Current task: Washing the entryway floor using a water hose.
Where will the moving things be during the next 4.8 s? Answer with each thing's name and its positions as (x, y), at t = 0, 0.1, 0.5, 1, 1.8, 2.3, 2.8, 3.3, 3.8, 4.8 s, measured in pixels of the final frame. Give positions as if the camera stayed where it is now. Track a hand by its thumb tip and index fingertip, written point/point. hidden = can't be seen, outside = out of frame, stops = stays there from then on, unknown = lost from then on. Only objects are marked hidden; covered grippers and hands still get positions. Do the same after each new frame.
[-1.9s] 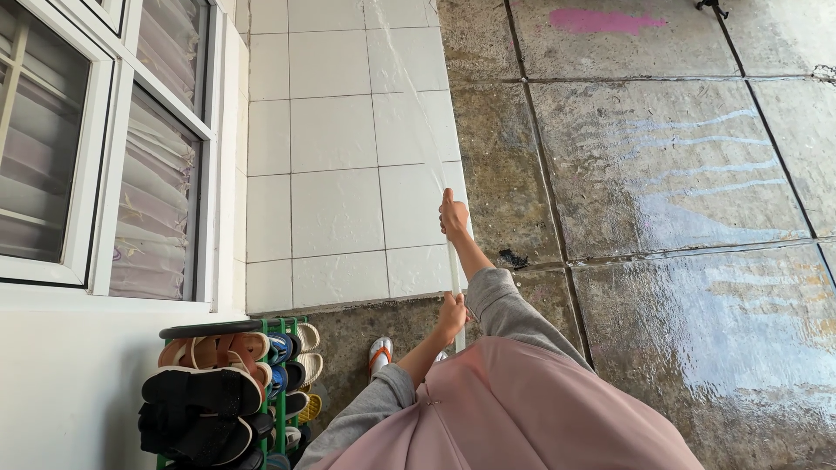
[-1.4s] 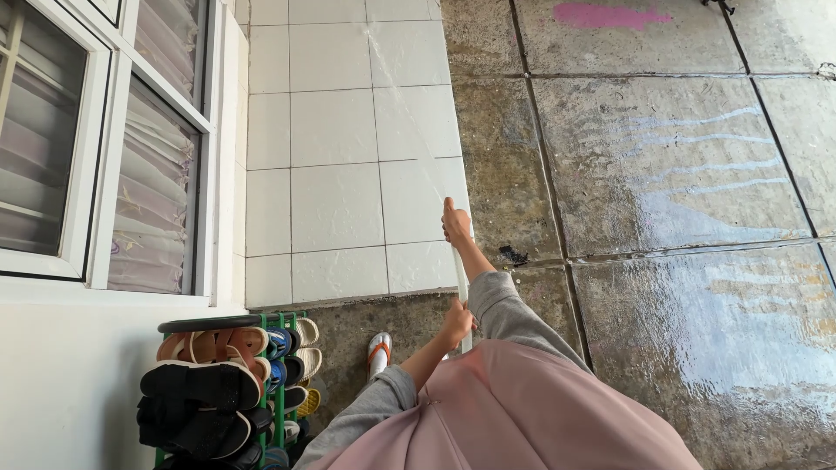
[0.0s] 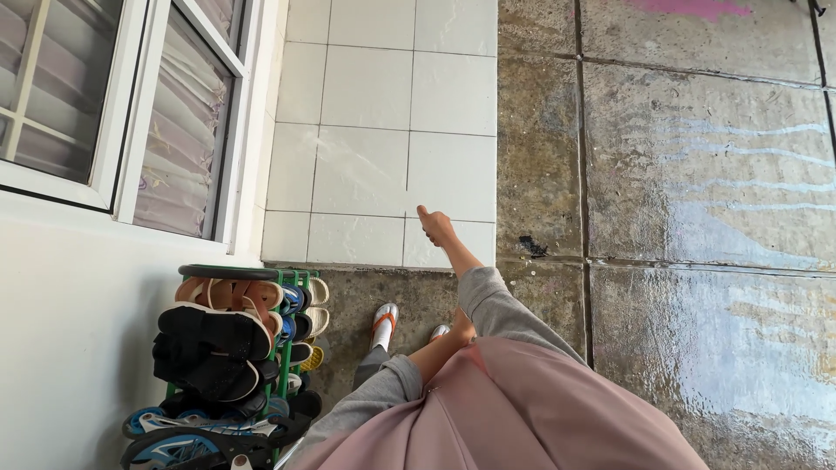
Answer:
translucent white water hose: (444, 249) (445, 250) (457, 273) (458, 273) (470, 271) (467, 266) (468, 263) (486, 273) (500, 300) (510, 288)
left hand: (485, 298)/(487, 288) (485, 298)/(485, 288) (472, 300)/(467, 298) (463, 308)/(466, 301) (475, 295)/(471, 301) (470, 291)/(466, 296) (471, 288)/(467, 293) (489, 299)/(485, 306) (497, 340)/(498, 336) (511, 314)/(506, 319)
right hand: (418, 205)/(429, 229) (420, 204)/(431, 229) (433, 192)/(437, 220) (444, 191)/(443, 218) (479, 188)/(469, 213) (480, 186)/(472, 211) (487, 182)/(477, 207) (500, 190)/(487, 215) (510, 218)/(498, 243) (540, 205)/(521, 228)

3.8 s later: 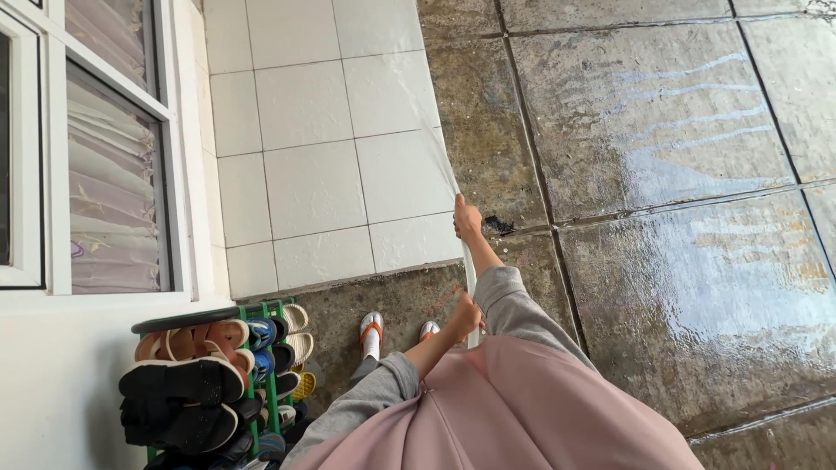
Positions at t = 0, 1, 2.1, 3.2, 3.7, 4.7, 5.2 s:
translucent white water hose: (469, 268) (474, 254) (476, 244) (479, 244) (490, 253) (500, 261) (497, 255)
left hand: (475, 306)/(475, 303) (481, 278)/(478, 285) (481, 268)/(478, 276) (484, 268)/(481, 275) (493, 278)/(489, 285) (503, 286)/(501, 292) (496, 289)/(498, 287)
right hand: (460, 188)/(455, 214) (483, 168)/(472, 193) (496, 160)/(481, 182) (499, 158)/(483, 181) (510, 170)/(494, 194) (522, 179)/(506, 206) (509, 166)/(495, 198)

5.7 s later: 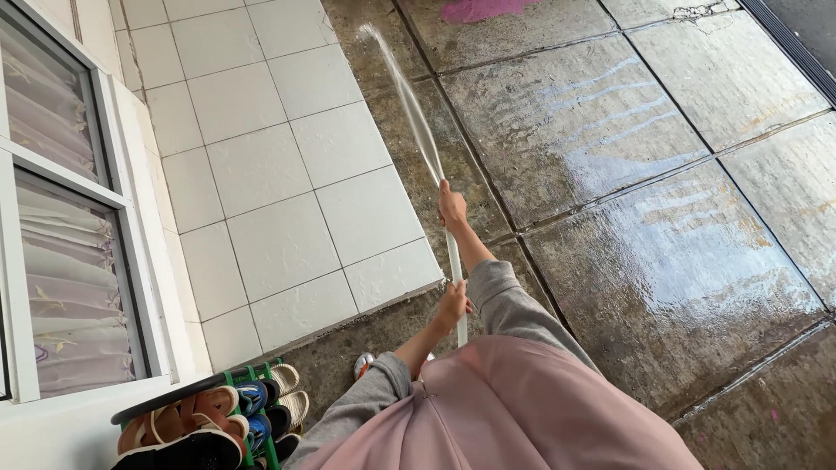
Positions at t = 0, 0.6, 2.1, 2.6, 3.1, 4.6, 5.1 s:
translucent white water hose: (453, 256) (450, 237) (458, 256) (474, 270) (506, 296) (520, 441) (514, 438)
left hand: (463, 278)/(463, 287) (448, 250)/(464, 278) (461, 260)/(468, 287) (476, 273)/(481, 294) (513, 295)/(516, 324) (499, 322)/(474, 315) (486, 339)/(475, 346)
right hand: (444, 178)/(439, 205) (444, 158)/(440, 189) (449, 194)/(447, 220) (467, 208)/(463, 233) (497, 236)/(496, 259) (528, 354)/(515, 365) (512, 347)/(499, 364)

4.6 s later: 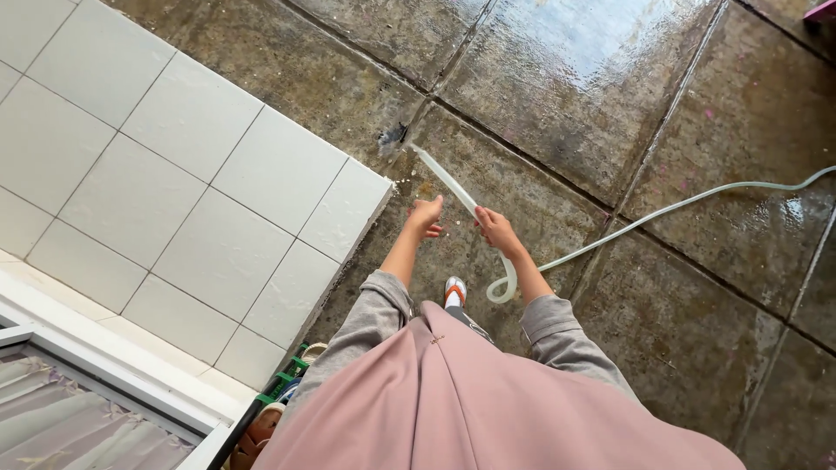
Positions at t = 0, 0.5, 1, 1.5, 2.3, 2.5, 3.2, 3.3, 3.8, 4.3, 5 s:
translucent white water hose: (509, 277) (504, 278) (505, 277) (507, 285) (495, 310) (534, 288) (505, 301) (510, 298) (514, 308) (522, 299) (505, 328)
left hand: (443, 194)/(420, 202) (441, 216)/(438, 227) (404, 219)/(391, 225) (363, 232)/(347, 234) (351, 269)/(349, 270) (339, 289)/(337, 289) (352, 293)/(349, 293) (360, 287)/(357, 288) (373, 279)/(369, 280) (380, 268)/(375, 269) (391, 247)/(385, 248)
right hand: (478, 206)/(474, 222) (462, 209)/(461, 229) (460, 208)/(459, 229) (462, 220)/(462, 239) (404, 263)/(418, 275) (390, 281)/(407, 290) (404, 313)/(413, 309) (418, 308)/(429, 305) (444, 303)/(456, 297) (449, 271)/(464, 269) (467, 247)/(480, 249)

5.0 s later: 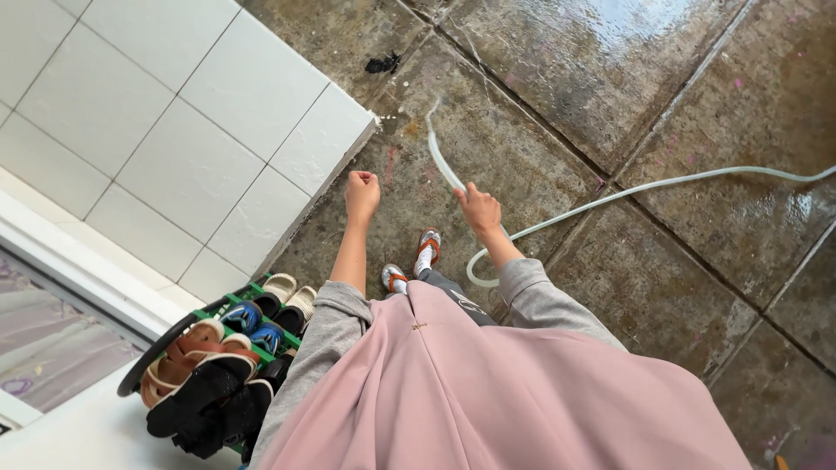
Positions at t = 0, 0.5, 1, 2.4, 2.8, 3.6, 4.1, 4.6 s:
translucent white water hose: (481, 274) (516, 248) (467, 248) (430, 289) (424, 296) (458, 305) (460, 305) (463, 286)
left hand: (374, 176)/(368, 177) (432, 141)/(424, 139) (428, 117)/(422, 114) (490, 193)/(486, 184) (504, 216)/(502, 205) (504, 216)/(502, 206) (517, 227)/(514, 218) (507, 211)/(504, 203)
right hand: (455, 187)/(469, 192) (468, 189)/(480, 196) (429, 186)/(441, 195) (518, 302)/(501, 301) (506, 359)/(488, 349) (552, 416)/(534, 396) (559, 415)/(543, 396) (582, 314)/(559, 309)

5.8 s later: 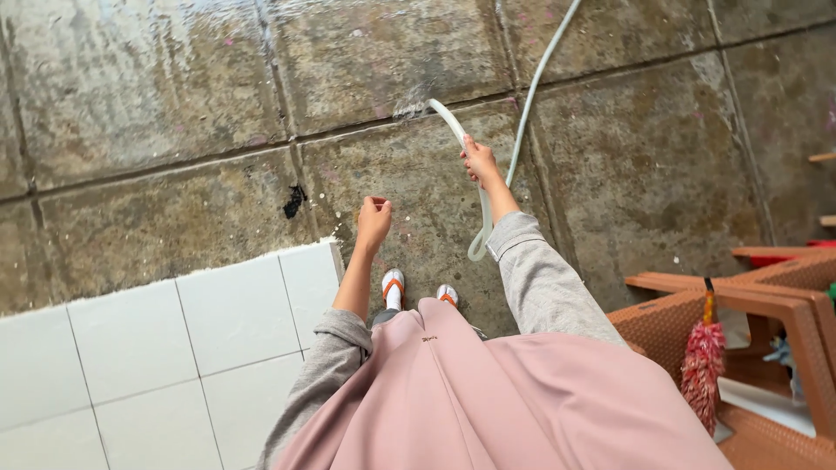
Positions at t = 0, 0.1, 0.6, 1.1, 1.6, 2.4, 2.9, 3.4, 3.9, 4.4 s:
translucent white water hose: (479, 245) (474, 242) (482, 185) (466, 191) (466, 202) (448, 190) (451, 185) (463, 169) (483, 154) (464, 211)
left hand: (388, 201)/(382, 201) (377, 203)/(371, 203) (334, 218)/(332, 219) (327, 222)/(325, 223) (325, 222)/(322, 224) (315, 220)/(312, 221) (309, 230)/(307, 230) (313, 228)/(310, 231) (340, 190)/(336, 194) (386, 142)/(380, 145)
right hand: (466, 134)/(463, 156) (449, 131)/(449, 153) (363, 130)/(372, 152) (328, 161)/(343, 179) (335, 205)/(350, 220) (300, 162)/(313, 177) (281, 191)/(298, 202) (283, 176)/(300, 183) (357, 132)/(370, 136) (475, 100)/(485, 111)

